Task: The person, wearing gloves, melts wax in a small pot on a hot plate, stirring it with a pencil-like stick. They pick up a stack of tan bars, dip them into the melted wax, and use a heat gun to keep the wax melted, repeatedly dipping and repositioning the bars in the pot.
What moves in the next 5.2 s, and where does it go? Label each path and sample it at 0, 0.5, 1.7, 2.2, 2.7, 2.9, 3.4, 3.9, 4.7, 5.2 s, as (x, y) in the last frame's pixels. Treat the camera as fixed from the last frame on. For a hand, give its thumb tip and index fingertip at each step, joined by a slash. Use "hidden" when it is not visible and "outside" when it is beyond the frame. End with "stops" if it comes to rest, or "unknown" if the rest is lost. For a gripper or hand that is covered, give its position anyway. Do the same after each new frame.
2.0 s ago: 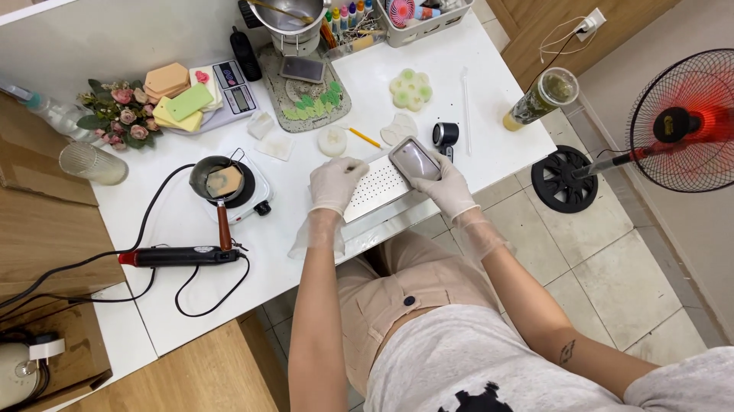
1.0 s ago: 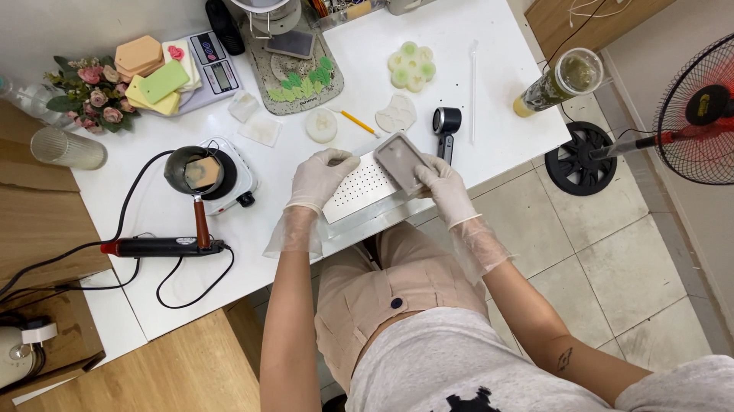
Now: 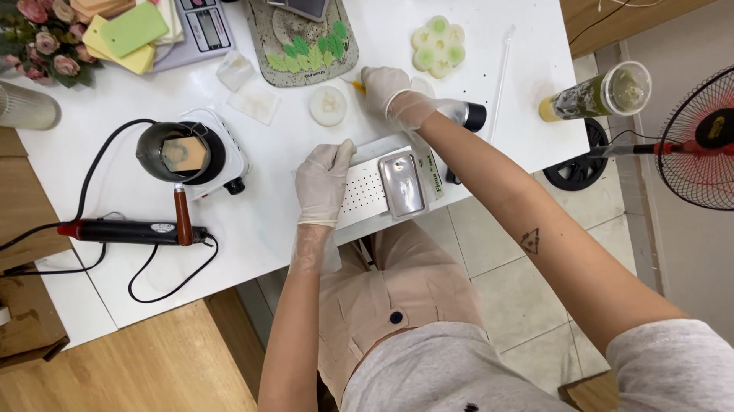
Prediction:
yellow pencil-like sculpting tool: (360, 87) (410, 143) (398, 140) (398, 140) (394, 139) (393, 139) (332, 138) (234, 183) (247, 185) (248, 177)
small metal pot with wooden handle: (173, 153) (173, 153) (173, 153) (173, 153) (173, 153) (173, 153) (173, 153) (173, 153) (197, 170) (206, 163)
left hand: (350, 145)/(349, 157) (350, 146)/(357, 159) (352, 153)/(359, 167) (351, 154)/(358, 166) (349, 154)/(356, 167) (346, 153)/(354, 166) (246, 167)/(289, 162) (188, 235)/(172, 235) (220, 225)/(231, 228) (232, 214)/(247, 223)
right hand: (369, 91)/(369, 83) (406, 153)/(400, 141) (398, 152)/(397, 140) (399, 155)/(399, 140) (394, 152)/(394, 138) (391, 153)/(391, 141) (328, 151)/(332, 137) (232, 183)/(233, 173) (245, 189)/(246, 180) (264, 181)/(239, 170)

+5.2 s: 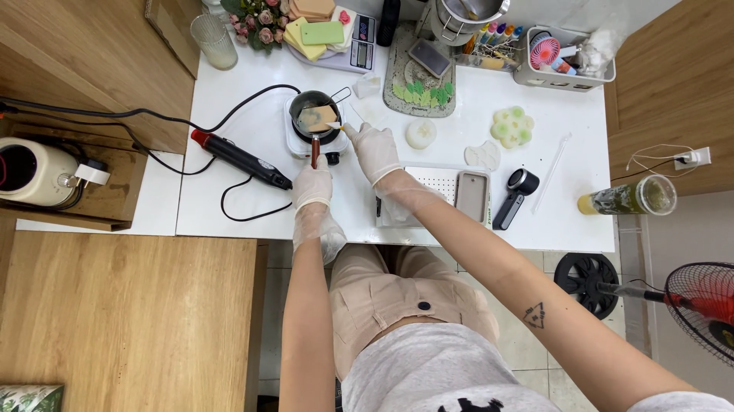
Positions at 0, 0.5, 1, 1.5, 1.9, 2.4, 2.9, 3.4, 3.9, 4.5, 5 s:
yellow pencil-like sculpting tool: (350, 132) (350, 134) (353, 133) (338, 129) (329, 131) (328, 135) (332, 138) (346, 148) (340, 127) (340, 125) (333, 124)
right hand: (361, 140)/(346, 124) (366, 145)/(349, 125) (356, 135)/(346, 129) (342, 137)/(336, 125) (343, 152)/(328, 122) (342, 159)/(329, 128) (350, 162)/(335, 132) (349, 150)/(347, 145) (341, 133)/(336, 129) (345, 137)/(340, 121) (339, 133)/(335, 118)

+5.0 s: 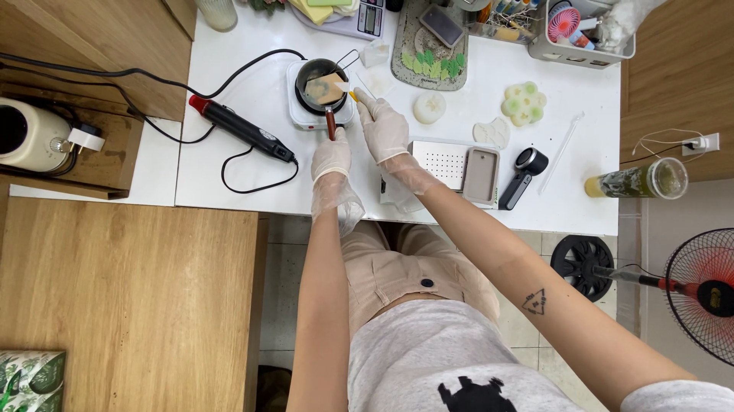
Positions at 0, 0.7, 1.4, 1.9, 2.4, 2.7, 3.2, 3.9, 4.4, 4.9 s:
yellow pencil-like sculpting tool: (354, 97) (355, 108) (480, 115) (674, 51) (573, 92) (487, 101) (407, 61) (398, 75) (392, 81) (380, 93)
small metal pot with wooden handle: (321, 86) (323, 83) (338, 75) (358, 54) (338, 78) (349, 86) (356, 90) (357, 95) (354, 96) (351, 98)
tan hexagonal wax bar: (325, 89) (325, 89) (325, 89) (325, 89) (325, 89) (344, 103) (360, 105) (362, 107) (360, 109) (356, 111)
left hand: (338, 127)/(336, 145) (338, 125)/(335, 145) (354, 117)/(355, 147) (349, 96)/(322, 117) (338, 118)/(350, 129) (355, 129)/(372, 136) (364, 129)/(375, 146) (366, 136)/(377, 151) stops
right hand: (360, 107)/(357, 91) (364, 125)/(354, 103) (479, 126)/(478, 109) (677, 77)/(654, 57) (601, 82)/(556, 81) (493, 88)/(472, 95) (400, 64)/(394, 62) (391, 77)/(387, 79) (383, 81)/(381, 87) (374, 90)/(369, 93)

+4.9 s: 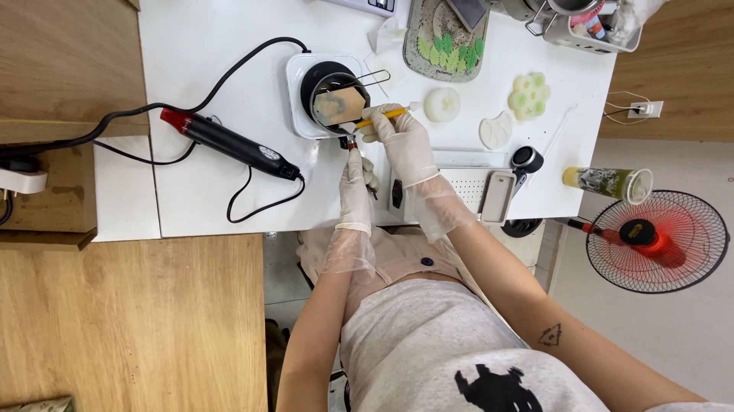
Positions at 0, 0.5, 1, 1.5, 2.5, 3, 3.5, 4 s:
yellow pencil-like sculpting tool: (382, 117) (387, 162) (384, 158) (404, 134) (389, 146) (389, 155) (394, 165) (405, 132)
right hand: (376, 114)/(368, 114) (380, 167)/(370, 146) (387, 176)/(374, 155) (392, 140)/(387, 126) (375, 148)/(364, 140) (389, 156)/(371, 144) (403, 169)/(379, 159) (393, 135)/(387, 127)

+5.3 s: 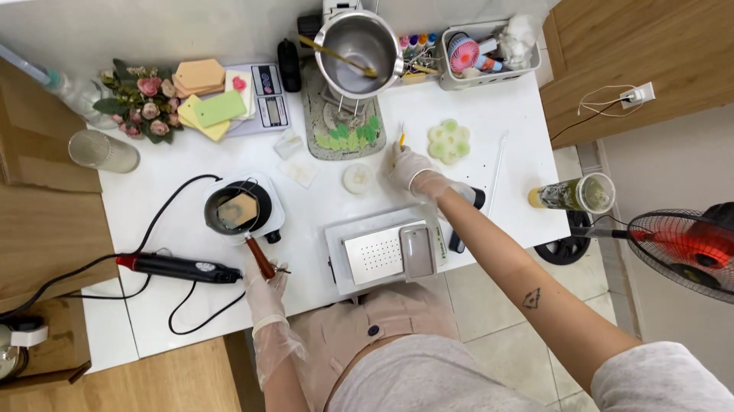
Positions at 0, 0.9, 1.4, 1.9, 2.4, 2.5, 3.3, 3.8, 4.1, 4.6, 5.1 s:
tan hexagonal wax bar: (237, 211) (237, 211) (237, 211) (225, 229) (229, 222) (231, 222) (236, 219) (237, 218) (235, 214) (229, 216) (236, 212)
metal spoon with wire loop handle: (248, 187) (248, 187) (251, 189) (229, 217) (239, 210) (239, 208) (239, 203) (248, 209) (255, 205) (243, 208) (252, 206)
left hand: (249, 259)/(264, 261) (257, 326)/(203, 306) outside (290, 263)/(300, 260) (268, 249)/(285, 257) stops
right hand: (395, 170)/(400, 141) (266, 188)/(271, 164) (242, 190)/(241, 182) (230, 218)/(225, 211) (244, 211)/(244, 207) (245, 209)/(245, 206) (246, 205)/(242, 200) (252, 212)/(253, 208) (254, 204)/(255, 200) (256, 220)/(247, 211) (259, 209)/(257, 205)

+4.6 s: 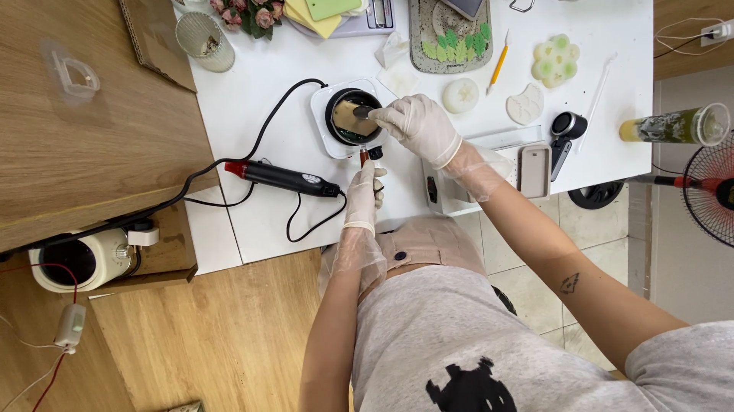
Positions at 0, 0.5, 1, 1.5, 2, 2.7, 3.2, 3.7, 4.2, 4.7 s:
right hand: (383, 126)/(376, 115) (384, 115)/(380, 110) (379, 119)/(376, 110) (384, 109)/(380, 104) (382, 119)/(377, 110) (381, 115)/(377, 107) (384, 109)/(381, 104) (380, 118)/(376, 110) stops

